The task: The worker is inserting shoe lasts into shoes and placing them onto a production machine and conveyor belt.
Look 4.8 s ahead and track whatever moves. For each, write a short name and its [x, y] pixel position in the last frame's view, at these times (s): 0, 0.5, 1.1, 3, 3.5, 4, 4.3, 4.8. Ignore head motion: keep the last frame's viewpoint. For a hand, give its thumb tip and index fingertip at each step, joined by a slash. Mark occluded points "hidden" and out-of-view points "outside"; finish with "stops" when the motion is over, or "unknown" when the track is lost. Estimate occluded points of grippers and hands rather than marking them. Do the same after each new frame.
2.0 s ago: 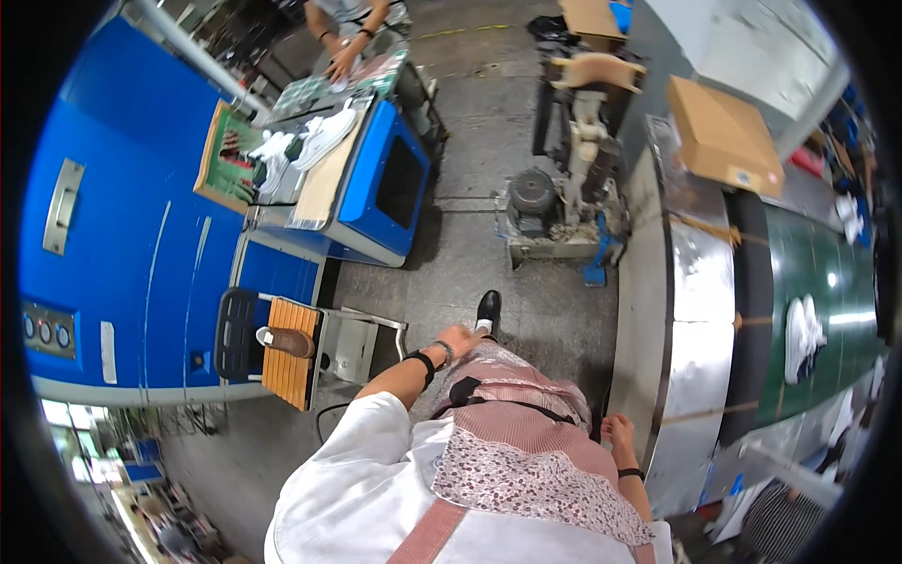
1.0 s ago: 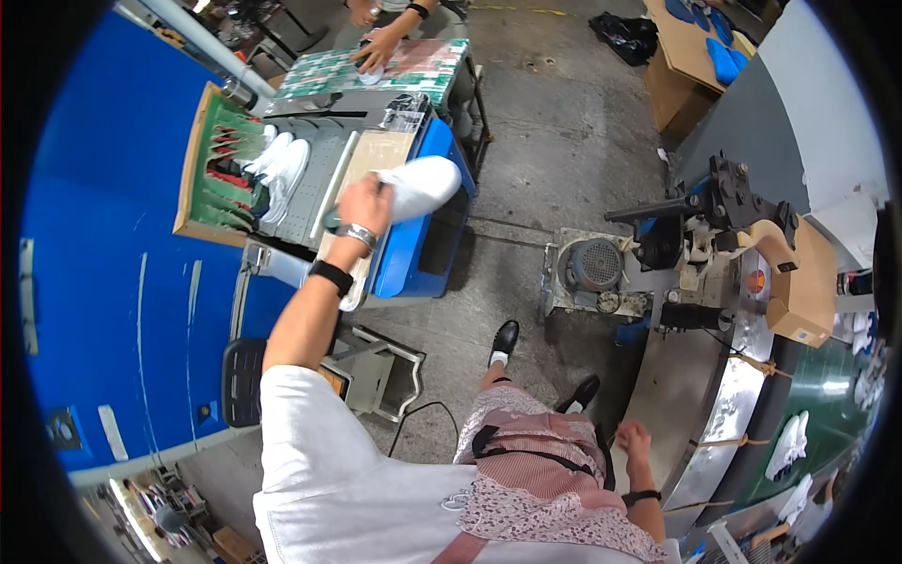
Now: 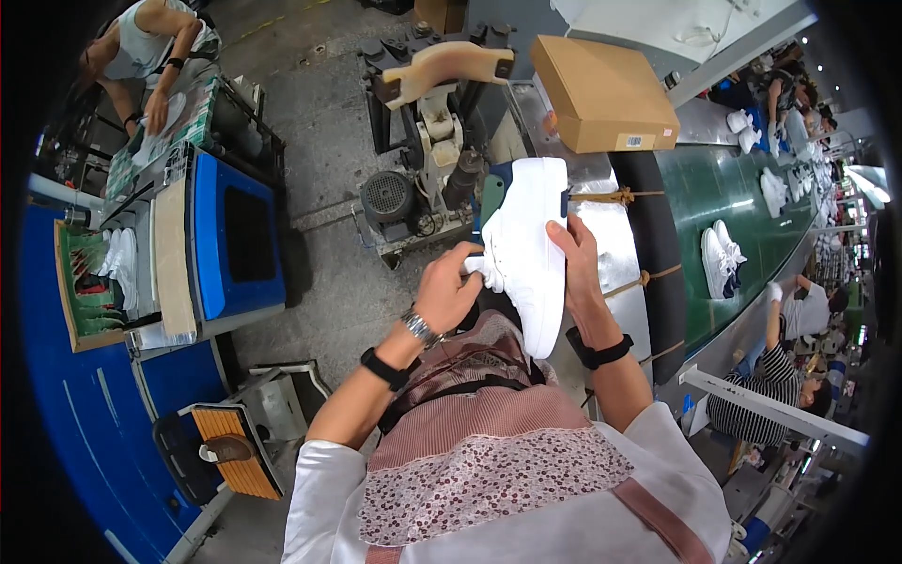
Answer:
white sneaker with navy heel: [528, 254] [515, 195] [494, 205] [513, 204] stops
left hand: [478, 271]/[480, 253] [486, 214]/[497, 200] [453, 207]/[471, 203] [493, 210]/[530, 207] [483, 212]/[524, 201] [481, 215]/[517, 205] [489, 216]/[533, 205] [485, 213]/[525, 204]
right hand: [555, 222]/[540, 213] [488, 162]/[538, 144] [468, 188]/[506, 160] [480, 185]/[535, 160] stops

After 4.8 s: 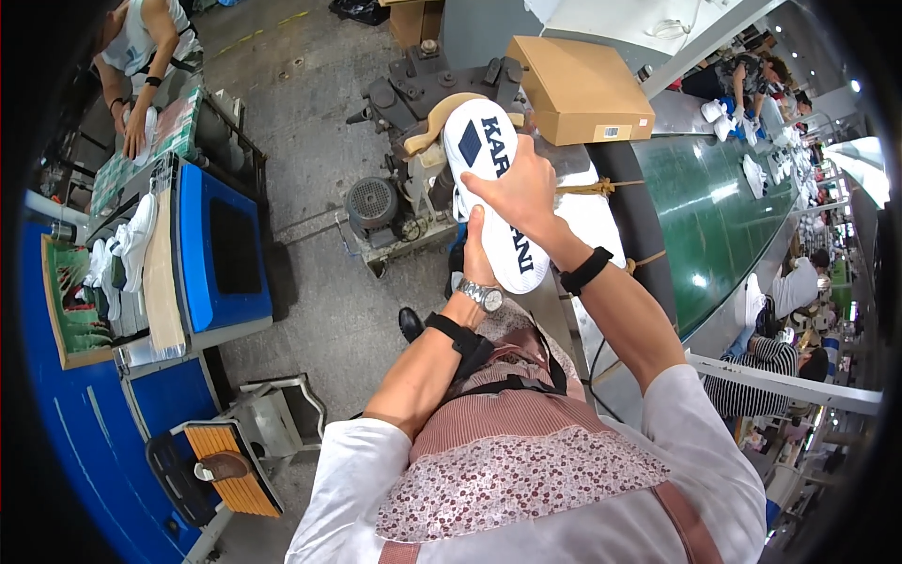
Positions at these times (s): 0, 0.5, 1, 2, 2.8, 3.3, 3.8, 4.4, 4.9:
white sneaker with navy heel: [495, 195] [495, 206] [513, 320] [613, 250] stops
green shoe last: hidden hidden [505, 200] [505, 200] [558, 293] [540, 491] hidden hidden hidden
white sneaker with navy heel: [137, 240] [137, 240] [137, 240] [137, 240] [137, 240] [137, 240] [137, 240] [141, 230] [163, 235]
left hand: [471, 205]/[510, 196] [481, 227]/[503, 221] [492, 351]/[490, 321] [372, 374]/[341, 363] [337, 323]/[333, 316] [397, 339]/[394, 326] [388, 370]/[375, 356] [132, 250]/[122, 267] [145, 245]/[140, 247]
right hand: [471, 178]/[513, 152] [480, 194]/[527, 160] [573, 338]/[585, 302] [602, 268]/[612, 259] [538, 366]/[575, 292] [543, 486]/[533, 487] [500, 422]/[500, 417] [501, 386]/[502, 379] [486, 367]/[492, 362]

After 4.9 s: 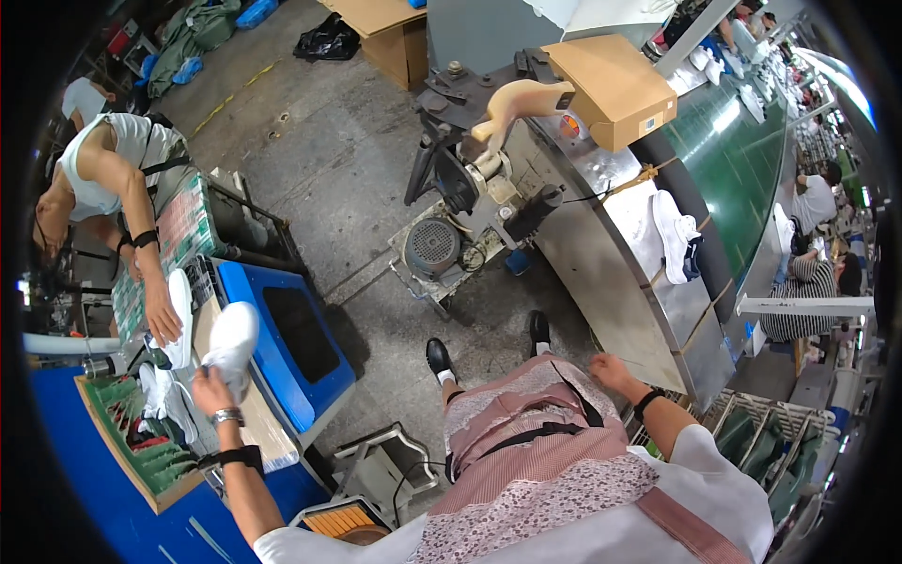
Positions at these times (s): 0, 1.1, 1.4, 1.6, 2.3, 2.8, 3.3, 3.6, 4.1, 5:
white sneaker with navy heel: [675, 235] [675, 235] [675, 235] [675, 235] [675, 235] [675, 235] [675, 235] [675, 235] [677, 225] [735, 199]
white sneaker with navy heel: [228, 350] [584, 211] [580, 215] [582, 219] [574, 223] [589, 324] [594, 305] [627, 224] [634, 224] [726, 203]
left hand: [209, 365]/[202, 367] [568, 252]/[562, 269] [573, 246]/[597, 244] [561, 230]/[600, 206] [557, 241]/[581, 214] [594, 350]/[576, 317] [609, 325]/[590, 295] [633, 277]/[610, 261] [517, 371]/[508, 371] [456, 393]/[452, 394]
right hand: [589, 369]/[591, 361] [588, 201]/[602, 155] [571, 219]/[594, 155] [578, 230]/[600, 174] [581, 239]/[614, 180] [668, 283]/[638, 272] [668, 303]/[667, 289] [668, 275]/[673, 263] [681, 268]/[688, 257] [611, 244]/[619, 176]

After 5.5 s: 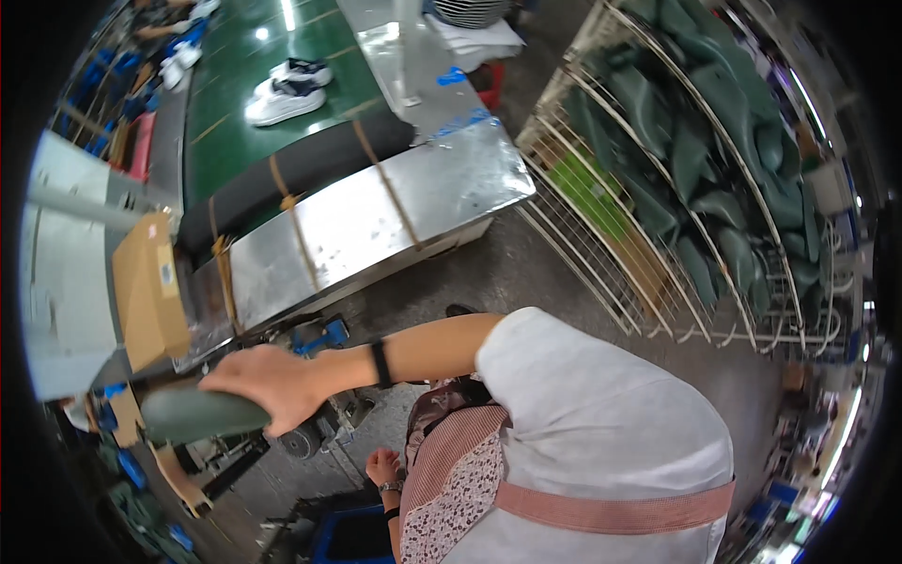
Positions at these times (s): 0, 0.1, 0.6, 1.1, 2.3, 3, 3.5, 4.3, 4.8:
green shoe last: [207, 413] [288, 314] [618, 237] hidden hidden hidden hidden hidden hidden
white sneaker with navy heel: outside outside outside outside [306, 455] [239, 384] [249, 391] [249, 389] [241, 394]
left hand: [381, 447]/[384, 448] [387, 440]/[388, 442] [401, 424]/[398, 424] [414, 476]/[413, 481] [292, 532]/[303, 540] [262, 416]/[247, 410] [250, 432]/[239, 399] [250, 436]/[236, 399] [246, 428]/[232, 392]
right hand: [270, 431]/[210, 389] [347, 355]/[314, 289] [606, 234]/[621, 244] [470, 310]/[465, 304] [285, 415]/[306, 439] [213, 453]/[180, 423] [231, 447]/[202, 415] stops

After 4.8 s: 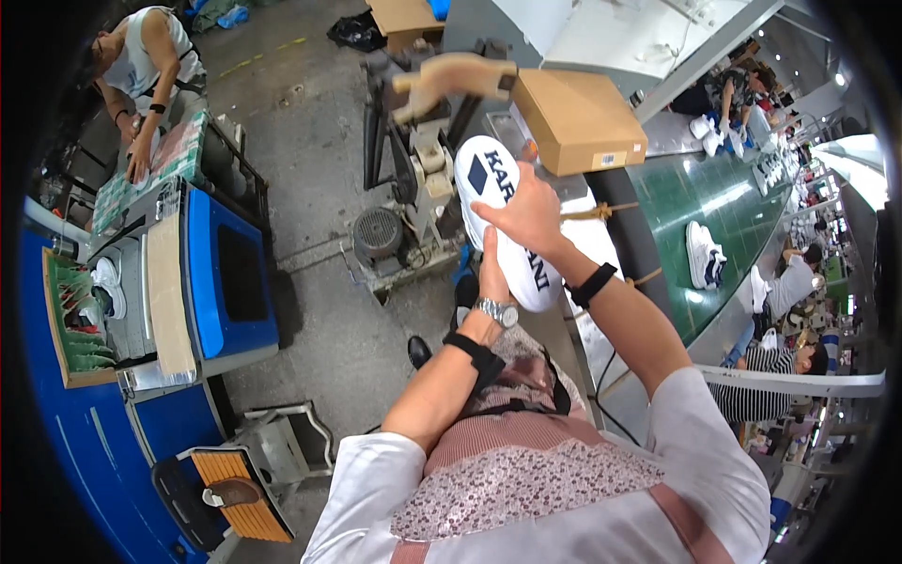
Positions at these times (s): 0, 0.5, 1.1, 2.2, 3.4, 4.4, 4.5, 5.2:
white sneaker with navy heel: [507, 226] [509, 225] [507, 229] [504, 229] [507, 227] [531, 317] [529, 322] [616, 298]
left hand: [486, 230]/[517, 220] [487, 231]/[515, 227] [511, 260]/[516, 252] [512, 260]/[515, 251] [529, 269]/[527, 251] [500, 344]/[488, 311] [497, 345]/[485, 315] [564, 321]/[575, 275]
right hand: [482, 208]/[517, 176] [468, 197]/[512, 168] [472, 192]/[513, 172] [474, 193]/[512, 170] [477, 195]/[516, 167] [567, 343]/[572, 302] [577, 347]/[574, 309] [636, 328]/[637, 319]

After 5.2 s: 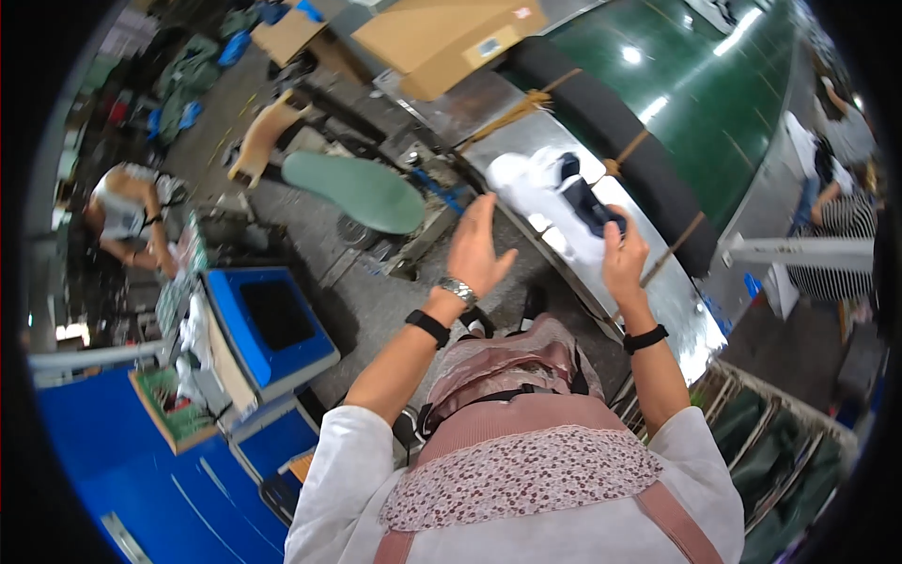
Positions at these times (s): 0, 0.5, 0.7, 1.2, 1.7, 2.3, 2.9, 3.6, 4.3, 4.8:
white sneaker with navy heel: [567, 197] [584, 166] stops
green shoe last: [354, 192] [354, 192] [355, 188] [501, 282] [611, 470] hidden hidden hidden hidden hidden
white sneaker with navy heel: [194, 324] [194, 324] [194, 324] [194, 324] [194, 324] [194, 324] [203, 330] [279, 297] [368, 182] [354, 190]
left hand: [510, 249]/[488, 196] [406, 376]/[393, 370] [396, 370]/[387, 367] [395, 333]/[394, 325] [441, 327]/[439, 320] [367, 370]/[360, 364] [190, 333]/[201, 350] [295, 309]/[285, 321] [369, 207]/[360, 189] [365, 202]/[379, 191]
right hand: [609, 225]/[612, 213] [478, 177]/[471, 169] [376, 195]/[376, 197] [506, 353]/[523, 301] [605, 467]/[601, 469] [560, 370]/[563, 360] [529, 369]/[536, 362] [405, 253]/[406, 274] [334, 171]/[366, 108] [324, 204]/[339, 124]

